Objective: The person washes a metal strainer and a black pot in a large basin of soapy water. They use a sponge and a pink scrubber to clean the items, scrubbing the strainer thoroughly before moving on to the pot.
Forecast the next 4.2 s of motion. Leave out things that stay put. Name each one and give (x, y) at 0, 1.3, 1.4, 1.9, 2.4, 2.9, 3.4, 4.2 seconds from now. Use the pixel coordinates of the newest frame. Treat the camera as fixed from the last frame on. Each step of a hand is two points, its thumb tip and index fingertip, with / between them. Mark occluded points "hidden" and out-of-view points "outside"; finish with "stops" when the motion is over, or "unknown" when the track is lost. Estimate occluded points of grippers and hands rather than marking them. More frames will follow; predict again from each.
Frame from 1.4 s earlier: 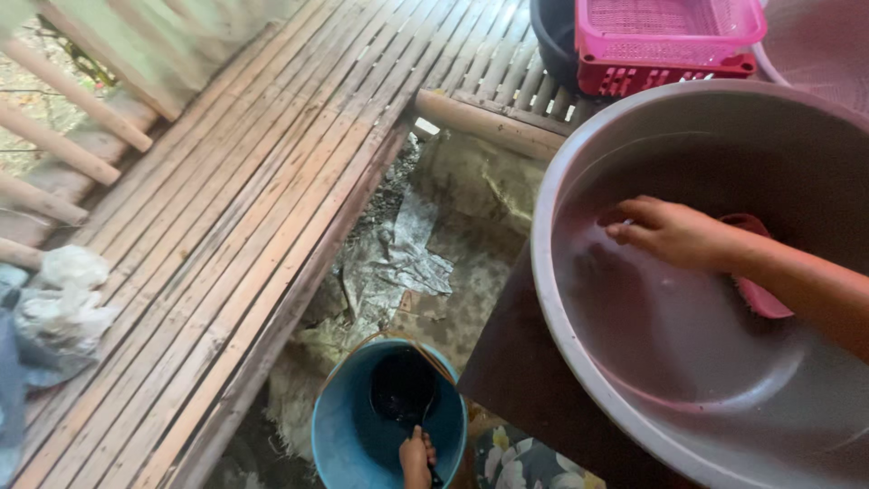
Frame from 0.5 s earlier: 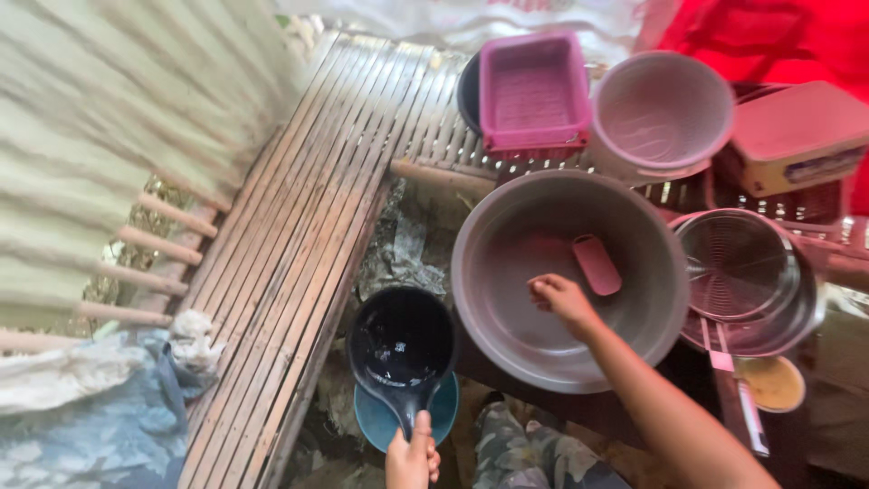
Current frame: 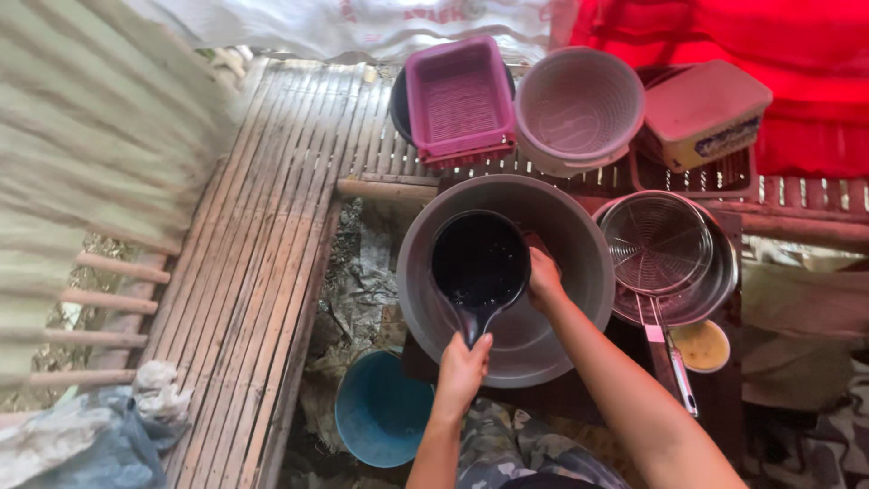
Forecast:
black plastic water dipper: (479, 264) (548, 264) (546, 263) (483, 263) (443, 310) (432, 305) (461, 293) (505, 306)
left hand: (489, 335)/(480, 349) (509, 341)/(506, 301) (510, 342)/(506, 299) (515, 347)/(510, 336) (479, 360)/(476, 354) (468, 348)/(451, 338) (485, 333)/(487, 340) (521, 389)/(528, 403)
right hand: (521, 249)/(512, 251) (535, 257)/(530, 252) (538, 258)/(533, 252) (531, 251)/(530, 243) (491, 311)/(493, 300) (501, 314)/(501, 306) (517, 317)/(516, 311) (560, 319)/(564, 302)

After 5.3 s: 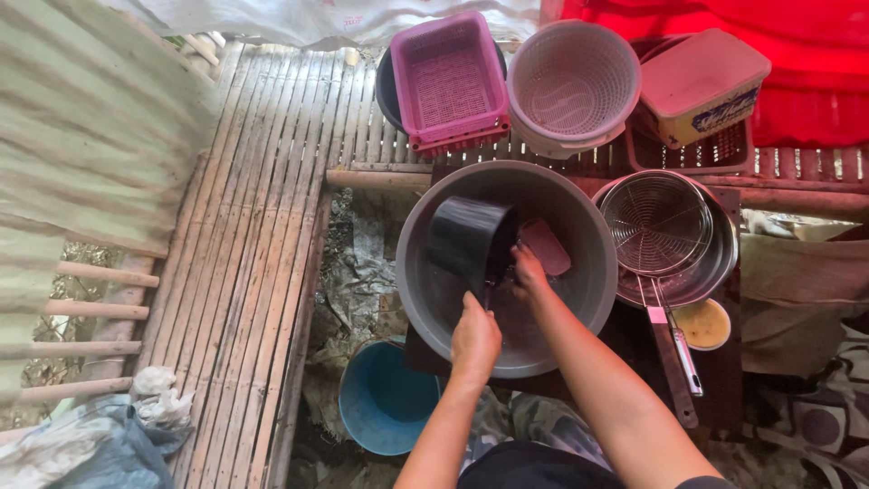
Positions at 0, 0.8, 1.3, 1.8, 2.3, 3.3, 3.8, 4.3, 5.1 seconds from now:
black plastic water dipper: (474, 242) (541, 256) (340, 309) (389, 422) (403, 330) (399, 408) stops
round yellow sponge: (701, 323) (701, 323) (701, 323) (701, 323) (701, 323) (701, 323) (659, 290) (699, 312) (703, 322)
left hand: (490, 311)/(467, 294) (506, 330)/(501, 288) (385, 359)/(391, 375) (396, 433)/(398, 438) (432, 355)/(413, 353) (435, 262)/(451, 270) (604, 265)/(606, 253) (557, 272)/(558, 267) (701, 343)/(672, 300)
right hand: (513, 246)/(508, 245) (522, 245)/(518, 242) (519, 267)/(523, 261) (539, 289)/(541, 268) (479, 277)/(471, 273) (508, 291)/(501, 281) (667, 296)/(675, 281) (670, 325)/(687, 316) (704, 323)/(721, 329)

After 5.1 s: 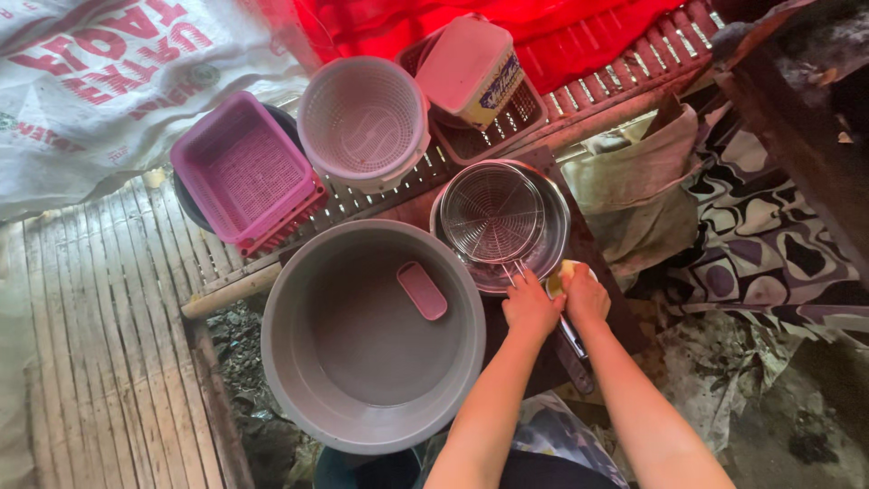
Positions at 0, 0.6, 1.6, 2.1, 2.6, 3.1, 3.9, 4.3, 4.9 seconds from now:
wire spider skimmer with steel handle: (493, 213) (511, 213) (493, 208) (388, 263) (336, 314) (369, 309) (356, 291) (349, 322) (374, 314)
round yellow sponge: (559, 278) (572, 281) (565, 283) (573, 288) (435, 306) hidden hidden (351, 340) (365, 310)
fine mesh sieve with pink-trimmed handle: (496, 216) (515, 214) stops
left hand: (563, 302)/(527, 275) (551, 300)/(536, 271) (522, 268)/(516, 250) (409, 341)/(404, 308) (393, 383)/(365, 339) (396, 360)/(378, 346) (388, 328)/(381, 307) (384, 353)/(378, 331) (401, 354)/(382, 318)
right hand: (563, 276)/(579, 273) (573, 280)/(585, 273) (568, 283)/(576, 278) (589, 271)/(588, 267) (432, 275)/(422, 276) (415, 310)/(419, 302) (359, 326)/(354, 311) (358, 351)/(351, 317) (374, 313)/(363, 296)

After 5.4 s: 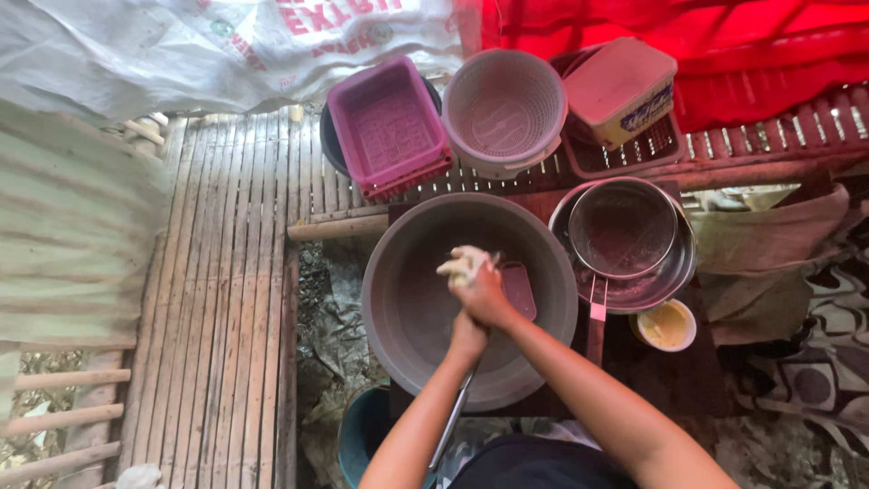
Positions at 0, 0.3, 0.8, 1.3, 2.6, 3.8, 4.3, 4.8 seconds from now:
wire spider skimmer with steel handle: (475, 272) (499, 274) (463, 260) (447, 259) (462, 255) (461, 265) (471, 261) (475, 269)
round yellow sponge: (466, 264) (497, 229) (495, 245) (483, 268) (495, 253) (488, 284) (495, 241) (476, 255)
left hand: (489, 315)/(491, 299) (507, 320)/(504, 297) (474, 291)/(473, 279) (448, 278)/(454, 269) (477, 291)/(479, 278) (473, 309)/(469, 299) (478, 295)/(482, 283) (472, 296)/(477, 285)
right hand: (450, 281)/(446, 273) (489, 226)/(484, 224) (487, 250)/(485, 238) (484, 273)/(486, 253) (470, 270)/(469, 255) (475, 291)/(472, 283) (482, 243)/(483, 240) (463, 266)/(475, 259)

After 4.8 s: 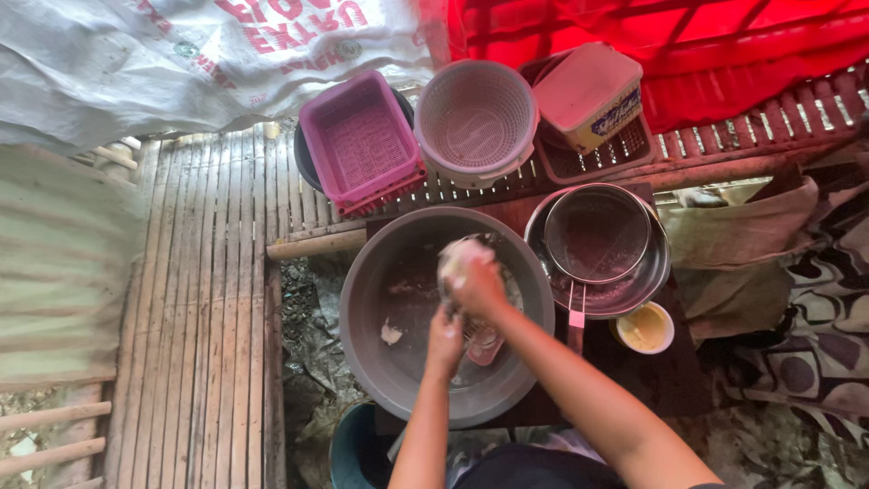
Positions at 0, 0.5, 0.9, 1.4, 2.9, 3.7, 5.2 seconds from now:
pink scrub brush: (485, 342) (485, 342) (485, 342) (465, 352) (444, 279) (455, 257) (446, 288)
wire spider skimmer with steel handle: (459, 278) (450, 274) (437, 280) (422, 286) (446, 272) (445, 273) (431, 276)
round yellow sponge: (459, 265) (499, 259) (585, 238) (578, 234) stops
left hand: (458, 306)/(463, 295) (435, 295)/(439, 288) (435, 300)/(425, 284) (417, 299)/(415, 291) (436, 293)/(439, 280) (445, 287)/(444, 271) (418, 275)/(423, 276)
right hand: (447, 276)/(459, 268) (500, 256)/(497, 254) (574, 227)/(585, 214) (471, 349)/(468, 327) (454, 305)/(447, 279) (450, 277)/(443, 252) (445, 308)/(450, 279)

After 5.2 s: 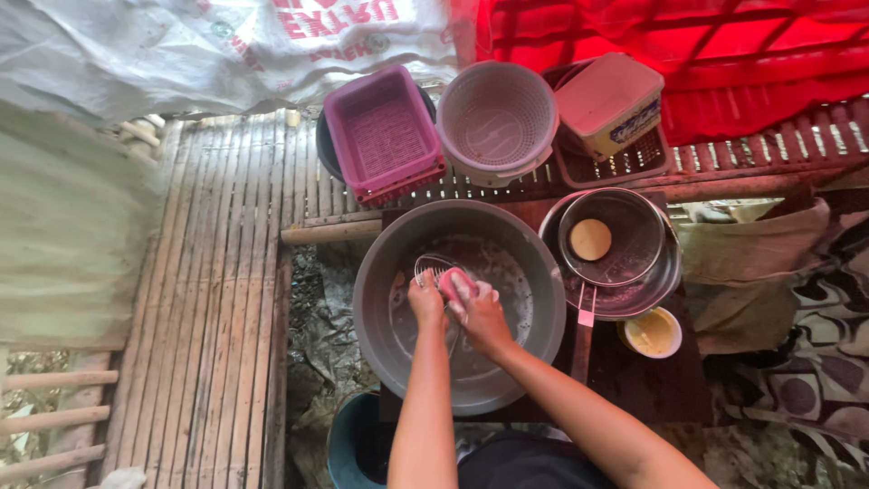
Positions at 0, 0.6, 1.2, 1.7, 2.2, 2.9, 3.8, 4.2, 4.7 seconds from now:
pink scrub brush: (456, 284) (469, 271) (458, 281) (503, 296) (480, 270) (491, 266) (472, 281) (450, 310) (455, 284)
left hand: (426, 272)/(431, 273) (446, 279)/(459, 268) (438, 274)/(459, 268) (444, 287)/(446, 276) (446, 285)/(458, 278) (446, 285)/(458, 281) (443, 277)/(456, 271) (433, 275)/(446, 268) (438, 277)/(456, 269)
right hand: (452, 305)/(459, 277) (462, 282)/(471, 260) (457, 300)/(464, 271) (490, 291)/(500, 279) (472, 283)/(482, 257) (482, 280)/(492, 253) (474, 303)/(472, 276) (453, 335)/(453, 302) (452, 308)/(458, 279)

